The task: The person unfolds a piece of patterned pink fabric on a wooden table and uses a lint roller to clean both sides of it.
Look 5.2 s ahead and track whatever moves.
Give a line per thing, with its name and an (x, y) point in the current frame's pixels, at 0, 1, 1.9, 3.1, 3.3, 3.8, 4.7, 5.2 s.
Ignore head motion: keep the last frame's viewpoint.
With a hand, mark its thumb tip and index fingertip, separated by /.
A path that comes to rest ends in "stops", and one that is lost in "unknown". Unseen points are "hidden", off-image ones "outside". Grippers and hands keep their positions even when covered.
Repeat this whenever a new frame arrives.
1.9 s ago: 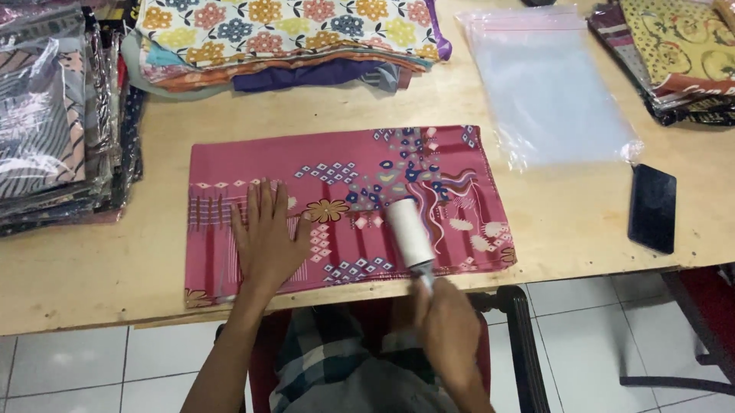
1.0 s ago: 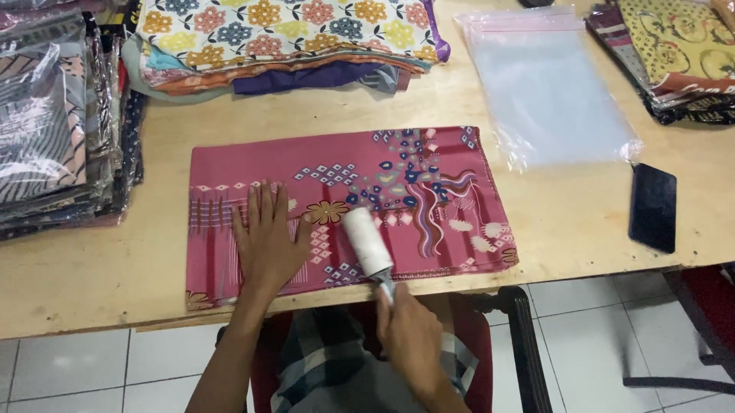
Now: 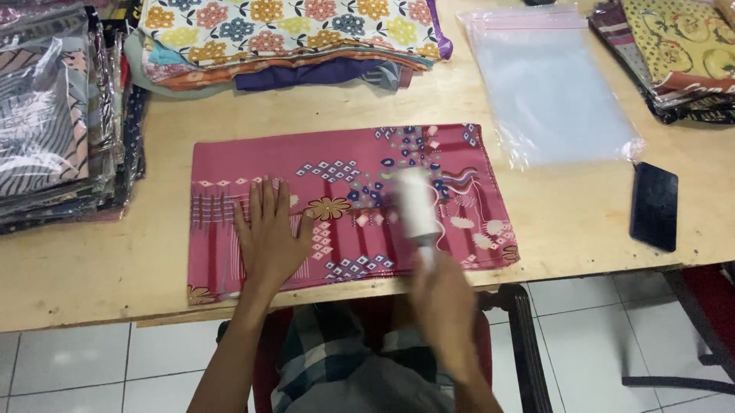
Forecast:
white lint roller: (419, 218) (502, 197) (453, 226) (457, 230) (511, 228) (416, 235) (472, 229) (256, 261)
left hand: (311, 215)/(283, 180) (310, 215)/(283, 184) (313, 217)/(282, 181) (311, 214)/(282, 180) (310, 215)/(281, 180) (310, 216)/(280, 180) (257, 220)/(241, 188) (219, 257)/(198, 227)
right hand: (421, 260)/(425, 267) (498, 228)/(508, 246) (458, 259)/(463, 279) (463, 266)/(468, 289) (507, 262)/(515, 284) (422, 278)/(428, 291) (463, 271)/(469, 281) (268, 296)/(290, 307)

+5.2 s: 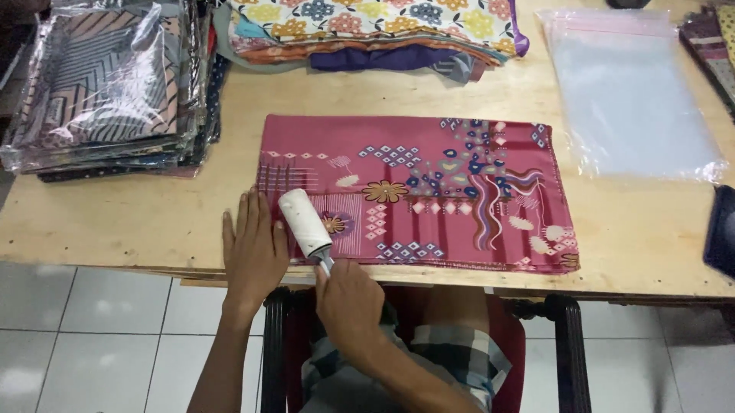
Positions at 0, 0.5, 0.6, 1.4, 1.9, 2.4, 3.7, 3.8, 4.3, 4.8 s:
white lint roller: (310, 233) (447, 211) (485, 211) (321, 157) (397, 135) (543, 142) (545, 154) (556, 155) (360, 179) (494, 157)
left hand: (278, 223)/(262, 193) (284, 221)/(264, 194) (284, 221)/(263, 194) (274, 150)/(268, 128) (308, 156)/(276, 129) (308, 154)/(276, 128) (307, 154)/(276, 129) (307, 154)/(276, 129) (308, 154)/(282, 126) (323, 164)/(295, 138)
right hand: (318, 268)/(337, 281) (440, 246)/(449, 271) (476, 246)/(487, 267) (330, 193)/(352, 192) (393, 170)/(409, 182) (533, 169)/(538, 189) (535, 182)/(540, 204) (545, 183)/(550, 204) (365, 212)/(382, 222) (486, 191)/(492, 213)

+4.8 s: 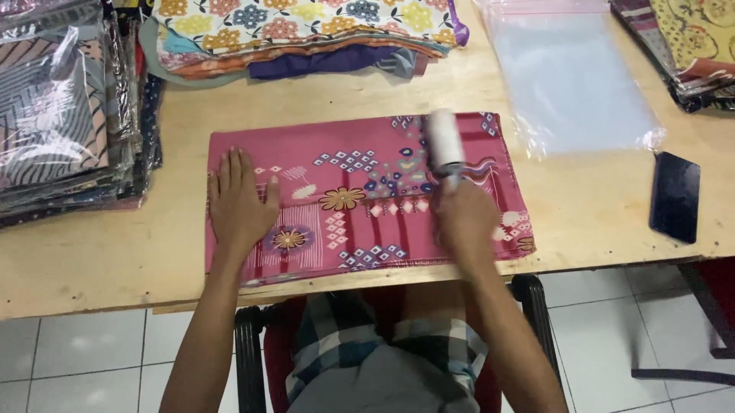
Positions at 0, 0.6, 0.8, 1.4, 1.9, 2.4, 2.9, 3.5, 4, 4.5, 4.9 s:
white lint roller: (447, 153) (385, 178) (333, 213) (487, 177) (470, 185) (403, 219) (557, 213) (381, 231) (529, 217) (403, 242) (460, 233)
left hand: (276, 180)/(245, 155) (281, 193)/(260, 164) (298, 207)/(277, 174) (309, 206)/(278, 173) (291, 206)/(279, 173) (322, 226)/(300, 186) (333, 233)/(299, 189) (327, 227)/(297, 182) stops
right hand: (443, 187)/(452, 207) (389, 224)/(402, 236) (342, 249)/(363, 259) (482, 212)/(492, 231) (459, 224)/(471, 242) (408, 256)/(420, 274) (544, 247)/(551, 268) (388, 267)/(399, 282) (524, 248)/(531, 274) (413, 282)/(424, 296) (462, 269)/(465, 292)

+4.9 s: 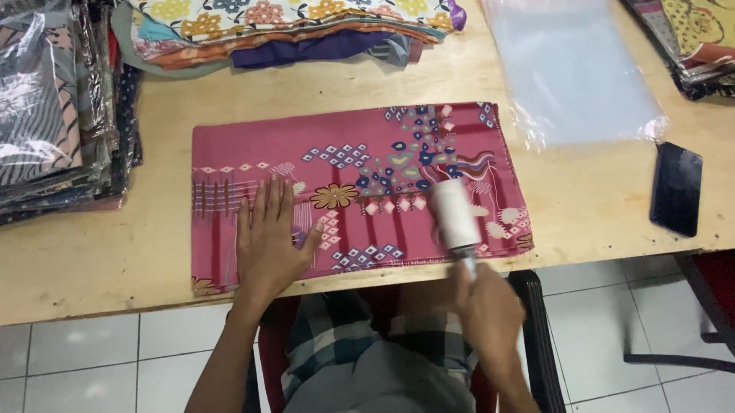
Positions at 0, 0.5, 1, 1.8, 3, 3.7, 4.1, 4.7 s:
white lint roller: (458, 227) (496, 204) (386, 186) (404, 153) (372, 213) (513, 193) (393, 228) (502, 215)
left hand: (321, 226)/(287, 178) (314, 213)/(284, 178) (330, 196)/(309, 161) (314, 162)/(294, 136) (326, 204)/(308, 168) (332, 216)/(305, 179) stops
right hand: (461, 265)/(464, 287) (486, 244)/(489, 257) (389, 228)/(410, 240) (401, 196)/(414, 213) (381, 250)/(399, 262) (507, 227)/(515, 249) (402, 269)/(415, 284) (500, 251)/(508, 275)

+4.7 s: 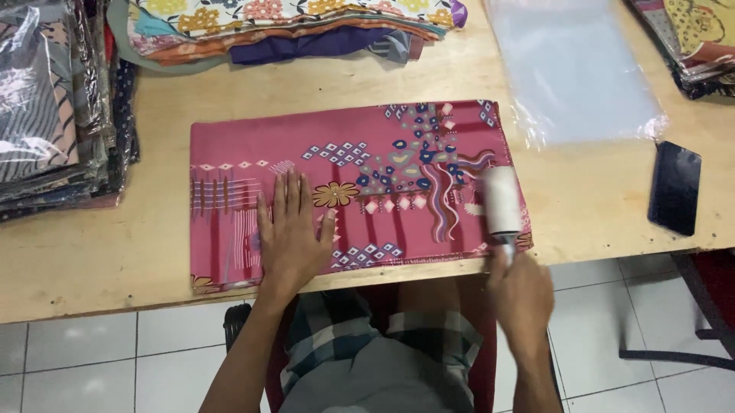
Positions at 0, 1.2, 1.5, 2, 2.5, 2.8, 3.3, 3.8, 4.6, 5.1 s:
pink patterned fabric: (356, 192) (356, 192) (356, 192) (356, 192) (356, 192) (356, 192) (356, 192) (361, 189) (354, 201) (285, 190)
white lint roller: (503, 213) (541, 221) (460, 185) (428, 152) (471, 132) (351, 157) (528, 125) (563, 111) (561, 119) (561, 119)
left hand: (332, 213)/(303, 172) (333, 219)/(307, 179) (332, 193)/(313, 167) (327, 162)/(302, 129) (307, 151)/(286, 123) (303, 154)/(275, 124) (302, 152)/(274, 124) (209, 184)/(173, 174) (273, 179)/(283, 166) (15, 158)/(18, 128)
right hand: (501, 249)/(509, 273) (538, 252)/(540, 277) (452, 224)/(459, 240) (428, 191)/(440, 210) (460, 176)/(462, 194) (361, 193)/(379, 206) (521, 156)/(533, 179) (564, 137)/(585, 148) (293, 191)/(253, 156) (272, 34)/(321, 42)

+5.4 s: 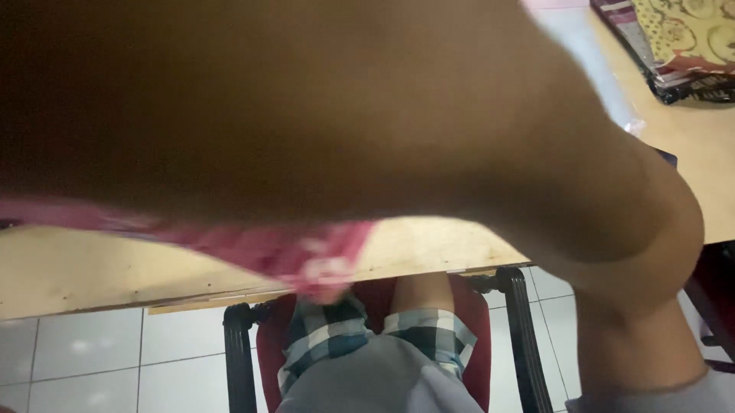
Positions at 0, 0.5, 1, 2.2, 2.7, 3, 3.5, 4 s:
pink patterned fabric: (270, 241) (220, 140) (346, 196) (344, 191) (342, 193) (340, 184) stops
right hand: (287, 6)/(330, 31) outside/(429, 53) (496, 204)/(510, 203) (461, 88)/(473, 92) (449, 89)/(459, 90) (455, 84)/(464, 93) (423, 124)/(436, 100) (443, 131)/(462, 104)

